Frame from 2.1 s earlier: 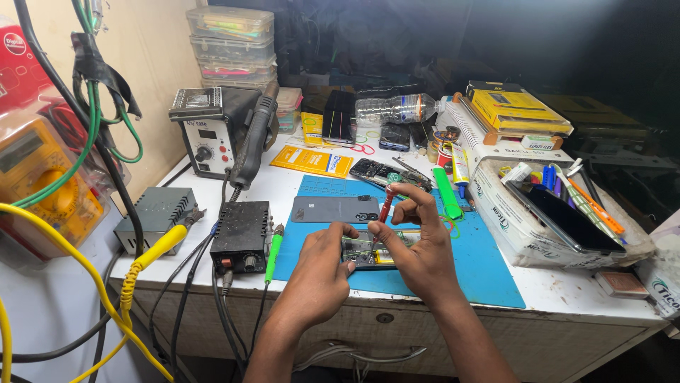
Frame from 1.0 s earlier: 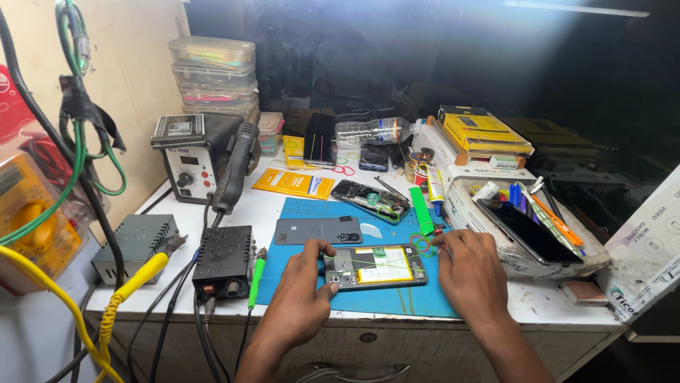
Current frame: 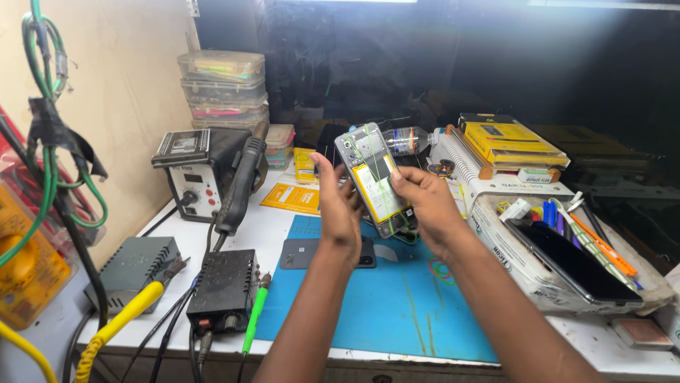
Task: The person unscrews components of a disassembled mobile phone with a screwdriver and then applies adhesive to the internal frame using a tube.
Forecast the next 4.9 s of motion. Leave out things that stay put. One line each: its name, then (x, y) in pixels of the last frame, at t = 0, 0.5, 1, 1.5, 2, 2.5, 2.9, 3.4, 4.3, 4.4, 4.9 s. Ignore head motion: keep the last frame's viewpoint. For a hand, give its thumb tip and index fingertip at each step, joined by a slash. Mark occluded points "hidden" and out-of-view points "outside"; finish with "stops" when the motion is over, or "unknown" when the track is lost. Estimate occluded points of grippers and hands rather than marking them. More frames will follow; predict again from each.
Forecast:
opened phone with yellow-edged battery: (375, 179) (364, 205) (324, 198) (326, 191) (304, 202) (321, 205) (355, 208) (385, 226) (323, 201) (305, 202) (305, 205)
green rubber band: (369, 170) (360, 189) (335, 207) (337, 202) (311, 202) (348, 199) (366, 178) (403, 218) (414, 191) (409, 200) (394, 213)
left hand: (316, 159)/(359, 158) (343, 172)/(383, 179) (312, 172)/(336, 177) (314, 167)/(340, 173) (251, 189)/(305, 182) (273, 180)/(330, 179) (329, 167)/(376, 189) (385, 183)/(425, 216) (289, 172)/(334, 173) (271, 177)/(312, 173) (269, 178)/(306, 177)
right hand: (392, 179)/(381, 179) (385, 194)/(370, 203) (358, 231)/(356, 224) (354, 230)/(351, 231) (355, 225)/(355, 236) (375, 210)/(372, 218) (389, 193)/(380, 199) (421, 177)/(416, 183) (401, 187)/(401, 193) (397, 198)/(402, 198) (395, 211)/(397, 203)

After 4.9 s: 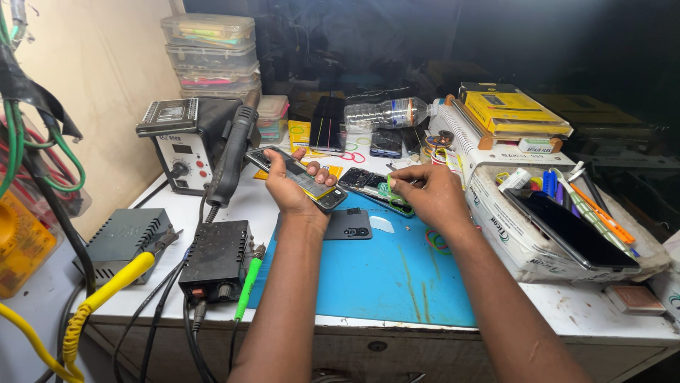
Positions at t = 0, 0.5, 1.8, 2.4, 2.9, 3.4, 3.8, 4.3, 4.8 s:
opened phone with yellow-edged battery: (300, 179) (303, 179) (307, 179) (313, 176) (324, 177) (350, 180) (345, 178) (314, 171) (309, 170)
green rubber band: (391, 186) (384, 189) (362, 215) stops
yellow adhesive tube: (454, 165) (454, 165) (454, 165) (448, 165) (450, 137) (397, 158) (391, 157) (352, 143) (344, 141)
small blue tube cap: (458, 201) (458, 201) (458, 201) hidden hidden (431, 175) (424, 177) (422, 163) (397, 215)
left hand: (262, 150)/(300, 150) (267, 149)/(306, 150) (273, 145)/(312, 151) (284, 143)/(321, 145) (300, 137)/(342, 147) (340, 138)/(381, 159) (330, 138)/(376, 153) (289, 138)/(335, 141) (279, 139)/(331, 140)
right hand: (393, 184)/(394, 176) (384, 200)/(383, 190) (489, 132)/(485, 136) (416, 181)/(440, 185) (427, 169)/(453, 135) (401, 171)/(402, 152) (429, 154)/(423, 195) (411, 161)/(420, 169) (384, 201)/(405, 226)

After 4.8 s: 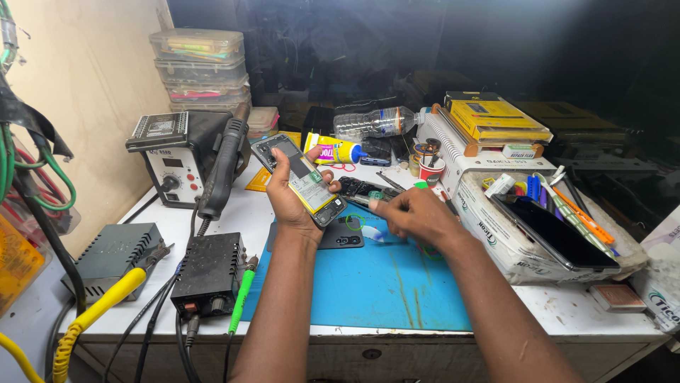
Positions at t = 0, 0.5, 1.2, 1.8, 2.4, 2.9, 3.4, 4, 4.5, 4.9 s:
opened phone with yellow-edged battery: (300, 179) (356, 193) (356, 192) (353, 194) (327, 187) (340, 192) (363, 197) stops
yellow adhesive tube: (333, 150) (401, 203) (392, 199) (388, 202) (409, 175) (405, 152) (397, 153) (400, 151) (396, 154) (392, 158)
small blue tube cap: (387, 221) (404, 242) stops
left hand: (269, 149)/(320, 149) (356, 156)/(393, 186) (353, 153)/(391, 185) (347, 153)/(380, 184) (295, 145)/(348, 163) (296, 148)/(366, 168) (319, 148)/(391, 178) (332, 149)/(398, 186) (332, 150)/(395, 186) (326, 149)/(393, 184)
right hand: (374, 207)/(395, 232) (400, 162)/(389, 173) (401, 173)/(393, 171) (394, 183)/(387, 175) (421, 166)/(412, 154) (422, 156)/(421, 137) (410, 160)/(408, 148) (412, 157)/(413, 144) (409, 159)/(408, 148) (407, 162)/(404, 151)

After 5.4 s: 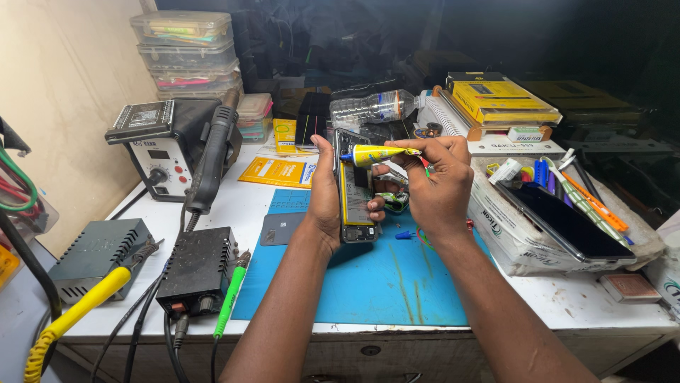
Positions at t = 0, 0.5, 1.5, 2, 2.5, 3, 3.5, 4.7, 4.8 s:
opened phone with yellow-edged battery: (356, 187) (351, 184) (333, 178) (326, 178) (319, 175) (306, 172) (299, 170) (294, 169) (293, 169)
yellow adhesive tube: (377, 154) (370, 161) (356, 174) (351, 181) (349, 189) (348, 191) (352, 190) (369, 180) (371, 179)
left hand: (307, 136)/(387, 164) (300, 135)/(381, 161) (280, 133)/(357, 157) (269, 139)/(341, 147) (261, 141)/(327, 140) (244, 144)/(327, 146) (234, 147)/(321, 143) (229, 151)/(312, 139) (228, 151)/(311, 138)
right hand: (404, 158)/(394, 146) (409, 166)/(386, 149) (388, 170)/(372, 159) (379, 175)/(368, 167) (381, 180)/(366, 169) (379, 183)/(363, 176) (381, 181)/(364, 174) (389, 174)/(383, 163) (391, 173)/(386, 162)

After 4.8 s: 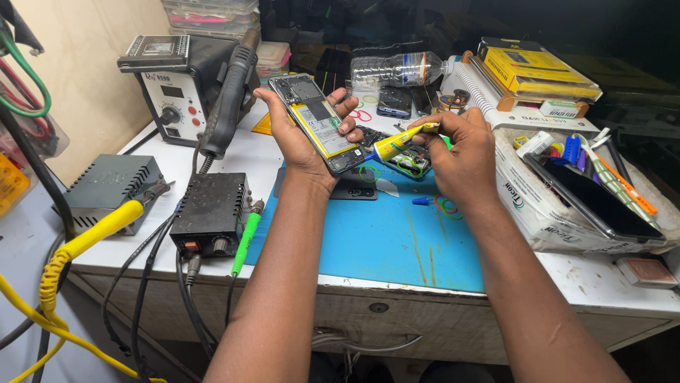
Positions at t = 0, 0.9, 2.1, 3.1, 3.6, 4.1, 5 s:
opened phone with yellow-edged battery: (317, 123) (326, 123) (356, 132) (372, 137) (377, 141) (380, 144) (383, 148)
yellow adhesive tube: (398, 143) (408, 135) (419, 126) (433, 116) (442, 113) (452, 109) (455, 104)
left hand: (251, 95)/(339, 92) (264, 93)/(350, 90) (307, 83)/(388, 103) (331, 81)/(403, 110) (343, 84)/(407, 107) (352, 86)/(413, 120) (361, 87)/(415, 118)
right hand: (420, 137)/(418, 125) (429, 132)/(425, 121) (441, 124)/(437, 117) (457, 117)/(458, 109) (464, 115)/(465, 108) (473, 111)/(476, 106) (474, 108)/(481, 102)

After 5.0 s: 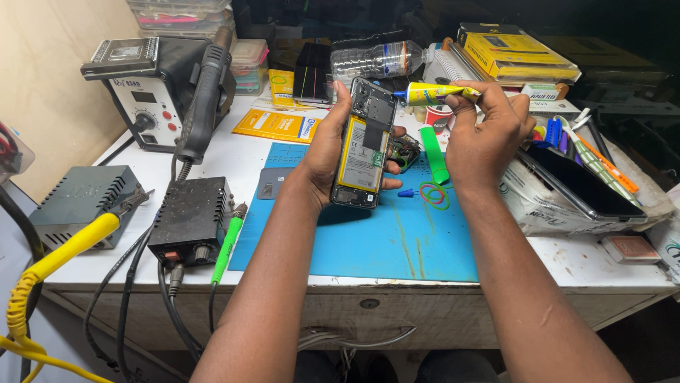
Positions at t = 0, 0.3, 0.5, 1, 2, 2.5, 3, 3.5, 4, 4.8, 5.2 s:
opened phone with yellow-edged battery: (363, 144) (365, 145) (366, 146) (369, 148) (374, 154) (373, 153) (366, 147) (357, 134) (344, 131) (340, 134) (346, 136)
yellow adhesive tube: (433, 94) (433, 93) (431, 94) (429, 93) (425, 89) (418, 95) (405, 97) (432, 88) (387, 91) (386, 95) (398, 105)
small blue tube cap: (406, 194) (406, 194) (406, 194) (406, 194) (406, 194) (406, 194) (406, 194) (406, 194) (406, 194) (432, 80) (446, 76)
left hand: (336, 83)/(394, 111) (339, 85)/(396, 113) (341, 86)/(397, 114) (347, 88)/(404, 123) (357, 90)/(406, 135) (354, 90)/(404, 137) (340, 84)/(402, 115) (305, 75)/(388, 100) (301, 74)/(373, 101) (299, 77)/(363, 95) (312, 79)/(380, 116)
right hand: (453, 97)/(459, 90) (454, 96)/(457, 93) (452, 96)/(455, 92) (449, 96)/(452, 90) (441, 92)/(450, 85) (438, 95)/(440, 88) (422, 101)/(424, 89) (427, 106)/(422, 112) (407, 168)/(407, 159) (448, 73)/(432, 80) (459, 67)/(441, 76)

